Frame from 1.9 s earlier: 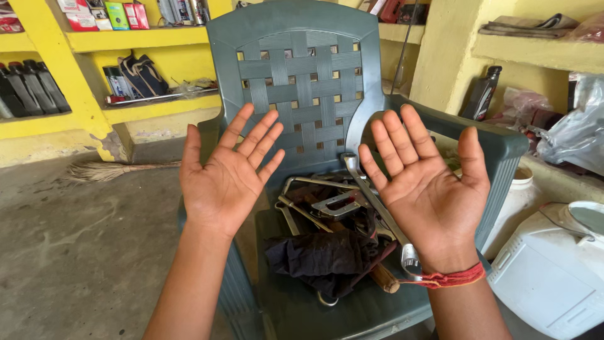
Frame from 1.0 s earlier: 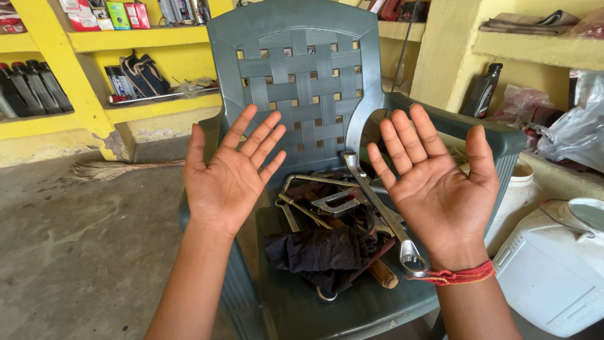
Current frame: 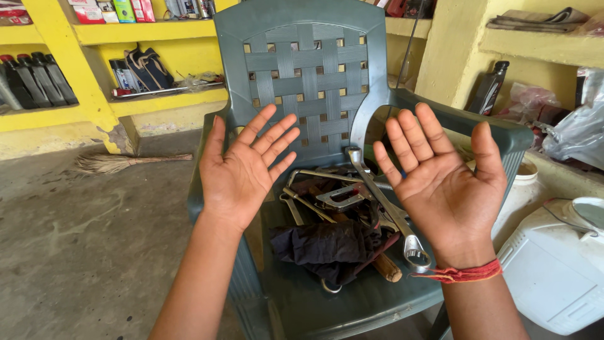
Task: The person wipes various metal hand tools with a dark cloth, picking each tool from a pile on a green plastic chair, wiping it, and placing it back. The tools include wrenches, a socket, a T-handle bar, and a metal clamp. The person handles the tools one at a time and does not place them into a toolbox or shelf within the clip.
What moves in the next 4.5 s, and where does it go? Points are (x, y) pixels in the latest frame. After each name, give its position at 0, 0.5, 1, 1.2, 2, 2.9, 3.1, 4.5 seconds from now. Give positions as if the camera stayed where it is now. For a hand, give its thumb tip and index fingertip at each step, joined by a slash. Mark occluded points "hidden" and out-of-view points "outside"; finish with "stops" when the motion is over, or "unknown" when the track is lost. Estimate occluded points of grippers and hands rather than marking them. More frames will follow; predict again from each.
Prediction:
dark cloth: (326, 246) (326, 246) (326, 246) (326, 246) (325, 247) (395, 174) (381, 184) (384, 163)
large silver double ring wrench: (383, 200) (383, 200) (383, 200) (383, 200) (383, 200) (383, 200) (386, 203) (364, 152)
left hand: (216, 118)/(275, 106) (220, 119)/(278, 108) (226, 121)/(281, 114) (252, 142)/(285, 137) (309, 249)/(307, 237) (366, 202)/(359, 194) (360, 206)/(359, 195) (289, 98)/(291, 105)
right hand: (488, 123)/(422, 108) (488, 127)/(422, 109) (486, 129)/(421, 113) (469, 134)/(407, 125) (319, 278)/(319, 216) (404, 191)/(413, 170) (379, 211)/(396, 188) (405, 205)/(402, 163)

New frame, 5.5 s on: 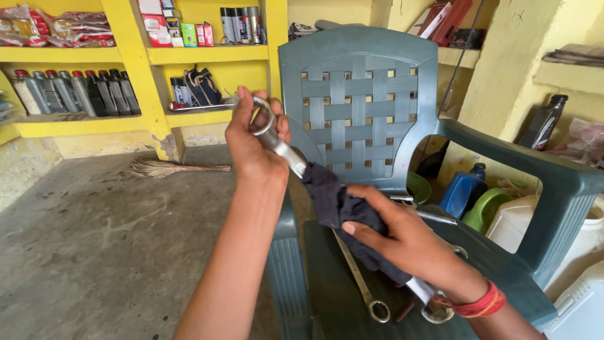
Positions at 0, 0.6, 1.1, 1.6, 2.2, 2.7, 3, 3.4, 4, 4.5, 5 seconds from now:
dark cloth: (347, 212) (339, 191) (335, 203) (346, 198) (409, 138) (376, 102) (383, 83) (376, 108) (429, 131) (369, 98) (369, 135)
large silver double ring wrench: (347, 210) (340, 189) (343, 178) (354, 188) (352, 185) (347, 188) (349, 188) (350, 183) (341, 178) (345, 167) (342, 178)
left hand: (240, 91)/(261, 99) (307, 39)/(324, 62) (369, 16)/(374, 37) (359, 36)/(394, 75) (351, 44)/(381, 79) (339, 43)/(368, 79) (355, 50)/(376, 61) (356, 48)/(373, 79) (379, 60)/(351, 100) (369, 49)/(360, 101) (389, 66)/(344, 116)
right hand: (344, 226)/(342, 191) (331, 202)/(328, 180) (333, 203)/(328, 167) (348, 185)/(345, 157) (411, 126)/(431, 96) (370, 117)/(368, 86) (378, 87)/(394, 55) (375, 119)/(366, 93) (447, 75)/(438, 65) (347, 138)/(382, 83) (332, 154)/(376, 116)

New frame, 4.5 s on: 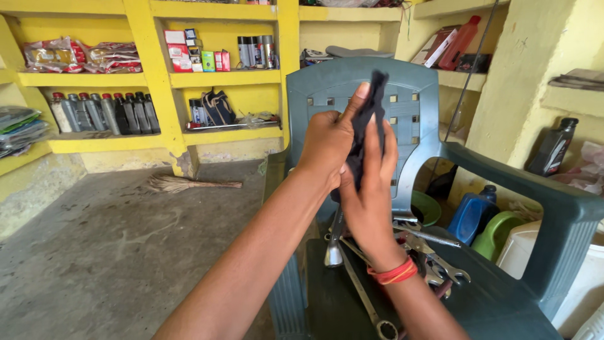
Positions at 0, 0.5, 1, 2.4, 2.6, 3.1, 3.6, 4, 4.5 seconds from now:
dark cloth: (363, 132) (366, 164) (349, 177) (353, 160) (363, 196) (369, 173) (376, 192) (420, 184) (399, 200)
large silver double ring wrench: (342, 194) (340, 203) (342, 231) (361, 190) (352, 160) (337, 152) (305, 158) (284, 163) (271, 146)
left hand: (363, 90)/(357, 134) (380, 105)/(342, 147) (370, 76)/(319, 126) (341, 37)/(329, 56) (306, 24)/(299, 43) (298, 103)/(312, 112) (232, 90)/(262, 109) (186, 115)/(224, 129) (167, 73)/(229, 113)
right hand: (344, 167)/(375, 119) (332, 180)/(373, 147) (326, 174)/(358, 145) (334, 164)/(371, 139) (349, 193)/(370, 158) (370, 194)/(372, 161) (413, 242)/(385, 181) (427, 208)/(428, 173) (395, 172)/(389, 172)

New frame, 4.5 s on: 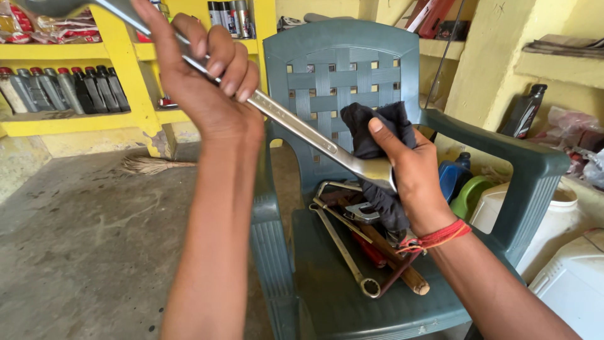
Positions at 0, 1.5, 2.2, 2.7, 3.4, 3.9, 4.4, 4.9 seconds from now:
dark cloth: (379, 156) (420, 140) (395, 105) (528, 29) (434, 49) (414, 178) (445, 209) (450, 235)
large silver double ring wrench: (247, 94) (263, 77) (234, 72) outside (384, 35) (371, 143) (442, 181) (438, 200)
left hand: (121, 0)/(199, 58) (227, 43)/(265, 93) (195, 44)/(233, 70) outside outside (362, 90)/(381, 81) (415, 182)/(396, 202) (397, 218)/(374, 199)
right hand: (376, 126)/(370, 128) (397, 140)/(384, 121) (422, 133)/(391, 94) outside/(506, 15) (429, 15)/(423, 9) (384, 168)/(381, 161) (426, 202)/(435, 193) (424, 222)/(430, 215)

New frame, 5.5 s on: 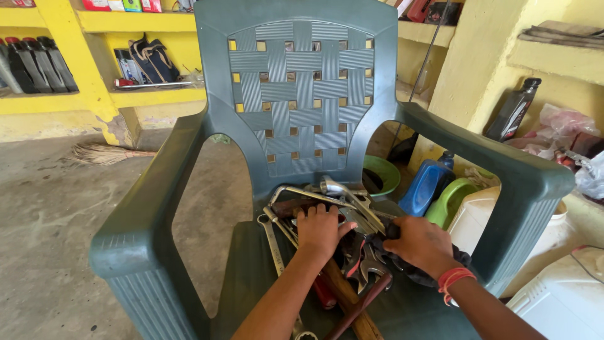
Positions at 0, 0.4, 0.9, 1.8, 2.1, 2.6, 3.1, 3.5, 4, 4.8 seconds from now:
dark cloth: (415, 260) (412, 263) (443, 234) (381, 235) (372, 236) (345, 242) (294, 297) (306, 295) (324, 265) (302, 144)
large silver double ring wrench: (396, 241) (385, 241) (364, 287) stops
slim silver double ring wrench: (280, 269) (280, 269) (280, 269) (280, 269) (280, 269) (280, 269) (277, 275) (288, 284) (261, 246) (228, 257)
left hand: (354, 225)/(331, 216) (349, 222)/(328, 215) (348, 222)/(327, 211) (237, 236)/(225, 216) (237, 234)/(228, 221) (232, 238)/(233, 221) (241, 258)/(242, 250) (258, 238)/(247, 229) (272, 206)/(285, 220) (264, 200)/(270, 236)
right hand: (386, 246)/(394, 232) (380, 246)/(385, 232) (426, 211)/(440, 211) (363, 212)/(372, 205) (353, 217)/(370, 205) (322, 225)/(335, 204) (268, 275)/(282, 259) (270, 271)/(294, 260) (297, 233)/(306, 223) (280, 111)/(288, 107)

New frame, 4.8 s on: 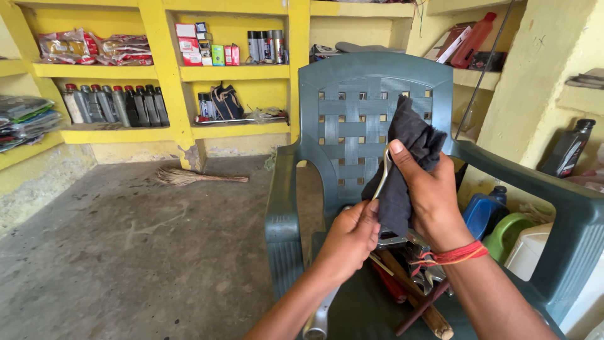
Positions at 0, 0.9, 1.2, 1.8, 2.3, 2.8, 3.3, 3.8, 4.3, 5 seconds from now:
dark cloth: (406, 165) (381, 173) (363, 179) (377, 224) (375, 244) (356, 237) (353, 243) (346, 236) (392, 236) (431, 235)
slim silver double ring wrench: (351, 241) (388, 242) (369, 234) (373, 233) (371, 228) (359, 227) (354, 223) (343, 212) (324, 181) (364, 184)
left hand: (374, 204)/(376, 231) (361, 160)/(357, 171) (355, 163)/(350, 164) (383, 178)/(364, 175) (388, 185)/(353, 173) (362, 167)/(336, 176) (364, 169)/(340, 174) (328, 130)/(325, 146) (239, 93)/(257, 112) (271, 104)/(285, 139)
right hand: (394, 144)/(394, 141) (360, 171)/(383, 165) (345, 179)/(369, 171) (357, 215)/(375, 206) (358, 236)/(367, 222) (372, 218)/(358, 200) (348, 238)/(353, 224) (346, 237)/(362, 228) (387, 216)/(400, 209) (459, 198)/(440, 192)

